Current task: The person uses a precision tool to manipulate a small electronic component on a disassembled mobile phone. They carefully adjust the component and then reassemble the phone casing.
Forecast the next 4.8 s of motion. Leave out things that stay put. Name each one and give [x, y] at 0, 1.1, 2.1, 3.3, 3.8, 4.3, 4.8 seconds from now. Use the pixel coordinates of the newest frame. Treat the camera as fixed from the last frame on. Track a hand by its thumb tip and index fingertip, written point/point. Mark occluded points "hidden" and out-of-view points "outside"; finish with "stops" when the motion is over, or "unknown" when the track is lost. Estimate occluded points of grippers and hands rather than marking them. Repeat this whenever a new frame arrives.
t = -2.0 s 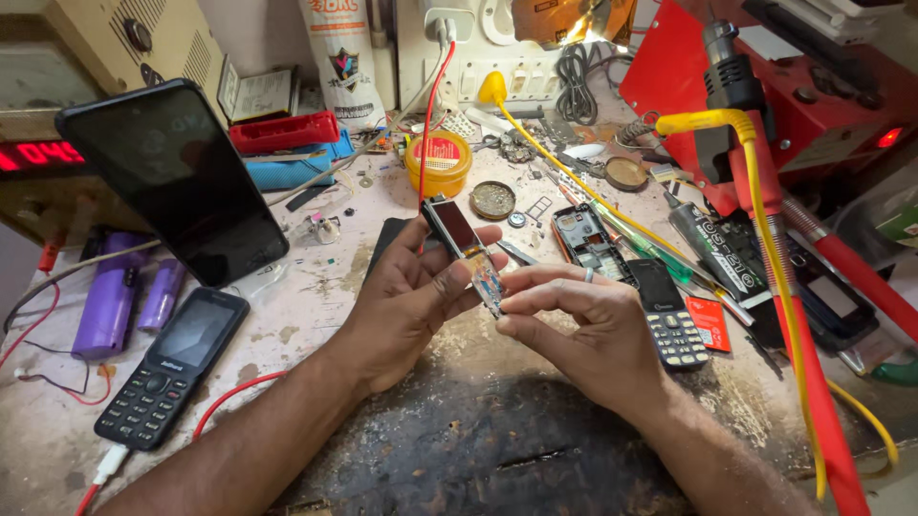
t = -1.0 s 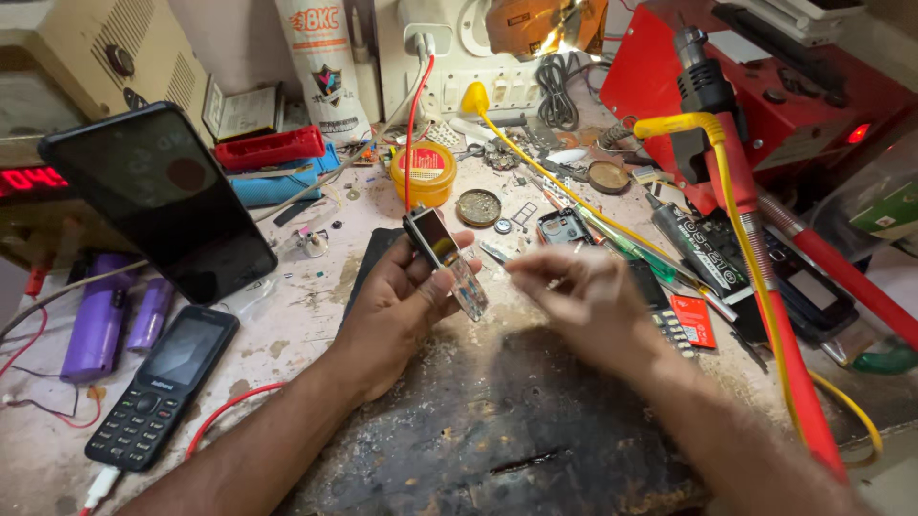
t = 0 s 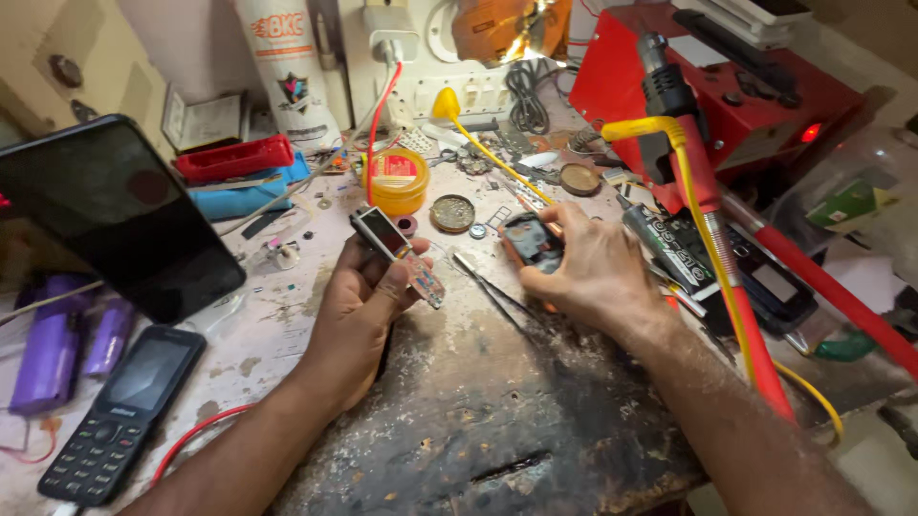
open black and orange phone housing: [541, 252] [516, 243] stops
tiny metal electronic component: hidden hidden hidden [621, 440] [537, 337] [462, 244] [467, 264]
right hand: [519, 270]/[549, 223] [694, 269]/[682, 259] [737, 433]/[744, 371] outside/[642, 447] [572, 311]/[566, 280] [472, 253]/[461, 239] [475, 271]/[465, 257]

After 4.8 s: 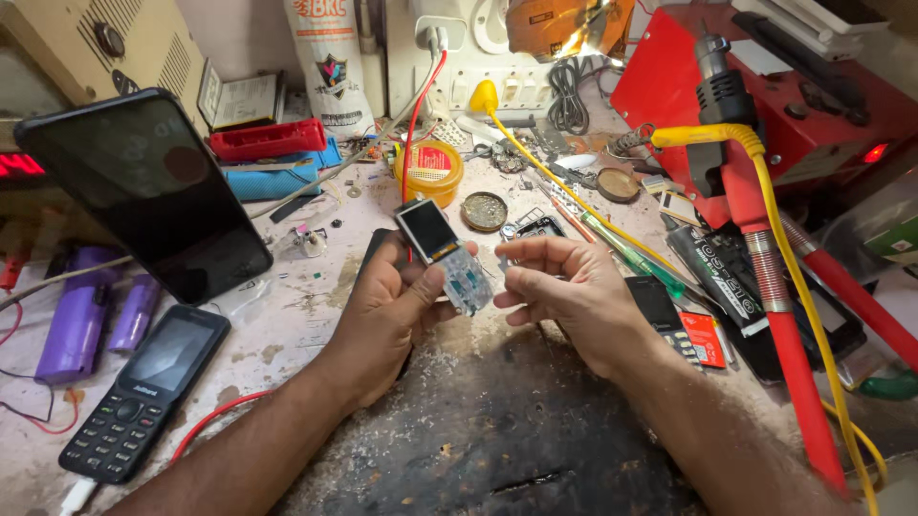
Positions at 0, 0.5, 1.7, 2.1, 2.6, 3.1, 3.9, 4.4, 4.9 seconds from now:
phone circuit board with small screen: [445, 255] [438, 255] [436, 254] [448, 260] [469, 301] [464, 327] stops
left hand: [441, 265]/[445, 232] [457, 293]/[432, 221] [458, 287]/[431, 236] [470, 296]/[440, 235] [434, 252]/[459, 274] [483, 306]/[479, 291] [478, 308]/[471, 288] stops
right hand: [512, 272]/[501, 257] [514, 267]/[506, 260] [512, 274]/[507, 265] [512, 262]/[507, 254] [516, 268]/[512, 240] [512, 277]/[502, 261] [506, 282]/[497, 269] stops

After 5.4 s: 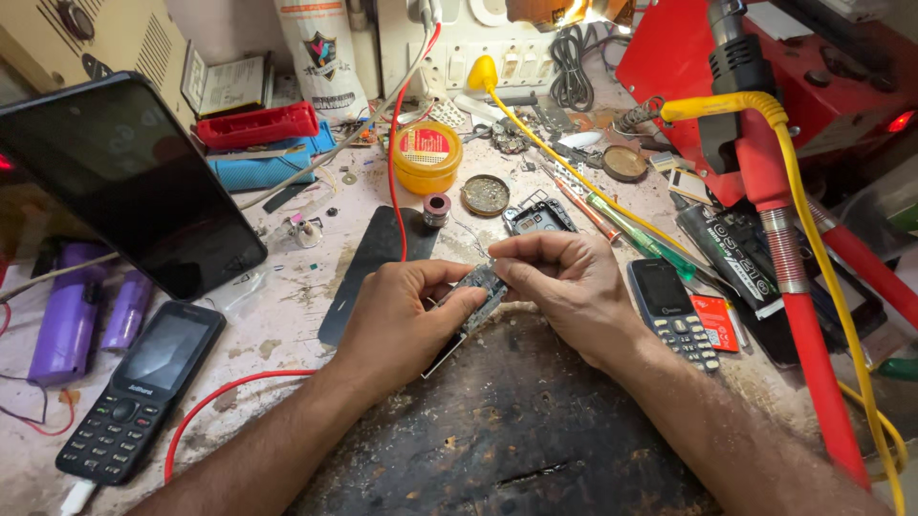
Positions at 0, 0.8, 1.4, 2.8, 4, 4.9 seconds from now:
left hand: [479, 296]/[471, 271] [480, 296]/[473, 272] [482, 298]/[473, 276] [482, 301]/[476, 281] [474, 287]/[461, 253] [481, 300]/[489, 280]
right hand: [505, 267]/[495, 252] [507, 264]/[497, 249] [504, 268]/[495, 252] [507, 269]/[495, 258] [512, 251]/[499, 233] [513, 262]/[498, 258]

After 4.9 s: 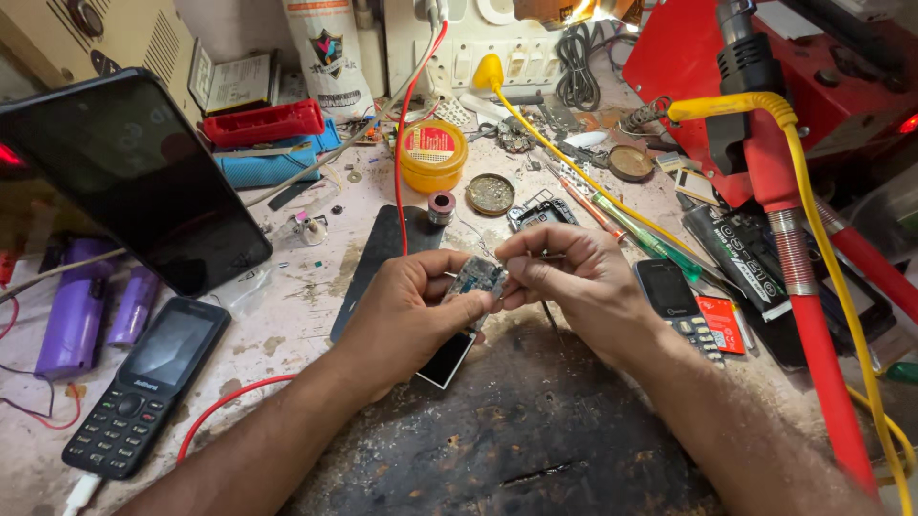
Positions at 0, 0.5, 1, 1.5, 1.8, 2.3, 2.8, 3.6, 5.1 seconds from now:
right hand: [518, 261]/[504, 257] [518, 269]/[504, 265] [517, 274]/[502, 269] [519, 277]/[502, 270] [520, 277]/[503, 271] [520, 277]/[503, 271] [519, 279]/[503, 274] [522, 283]/[503, 279] [519, 279]/[505, 270]

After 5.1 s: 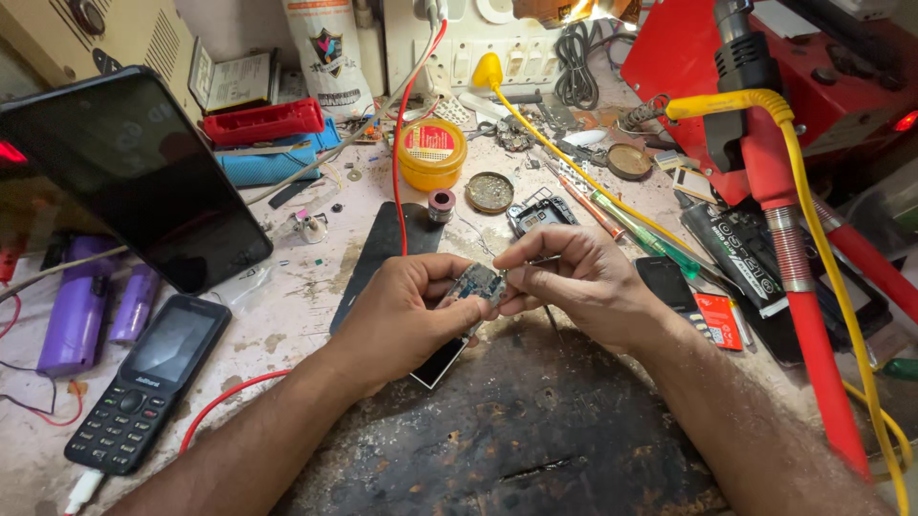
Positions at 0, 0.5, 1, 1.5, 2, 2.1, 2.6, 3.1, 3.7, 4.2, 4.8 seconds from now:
left hand: [485, 305]/[498, 288] [484, 304]/[496, 290] [484, 306]/[496, 289] [487, 309]/[497, 289] [487, 304]/[494, 289] [486, 302]/[496, 287] [485, 303]/[495, 287] [481, 303]/[493, 283] [482, 301]/[487, 280] [485, 295]/[491, 257] [485, 294]/[489, 265]
right hand: [517, 275]/[503, 267] [519, 273]/[503, 265] [520, 277]/[503, 271] [518, 285]/[502, 280] [512, 280]/[504, 280] [517, 272]/[505, 267] [519, 275]/[503, 269] [517, 279]/[501, 271] [509, 277]/[496, 265] [517, 263]/[510, 249] [504, 272]/[500, 262]

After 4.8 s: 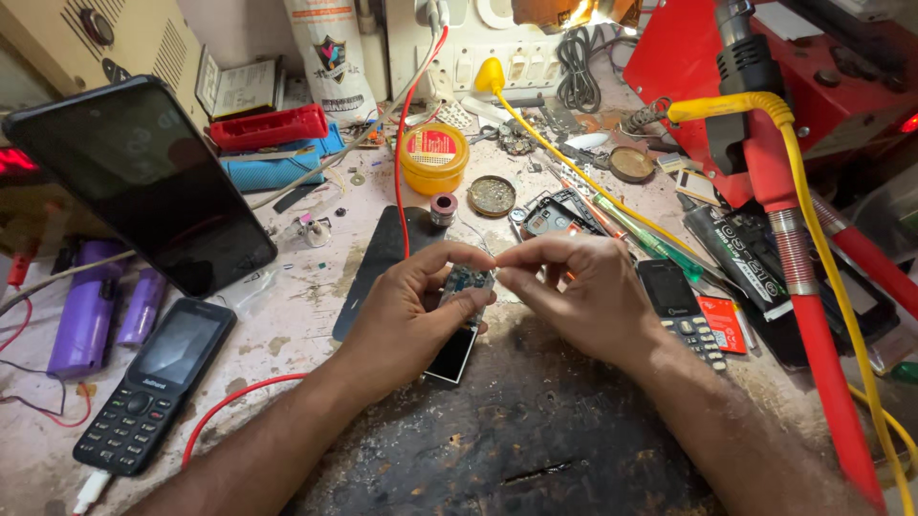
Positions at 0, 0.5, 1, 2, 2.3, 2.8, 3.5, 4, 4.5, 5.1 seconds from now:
phone circuit board with small screen: [460, 315] [471, 300] [461, 304] [451, 245] [438, 252] [443, 248] [446, 242] [449, 248] [450, 251] [449, 243]
left hand: [486, 297]/[491, 268] [485, 306]/[467, 243] [479, 294]/[483, 241] [435, 250]/[424, 199] [451, 255]/[422, 198] [451, 255]/[429, 209] [465, 267]/[450, 208] stops
right hand: [505, 275]/[501, 265] [506, 275]/[514, 273] [506, 275]/[501, 268] [516, 270]/[508, 264] [503, 288]/[498, 280] [503, 278]/[504, 272] [502, 272]/[502, 274] [496, 286]/[490, 274] [495, 297]/[487, 283] [496, 269]/[500, 261]

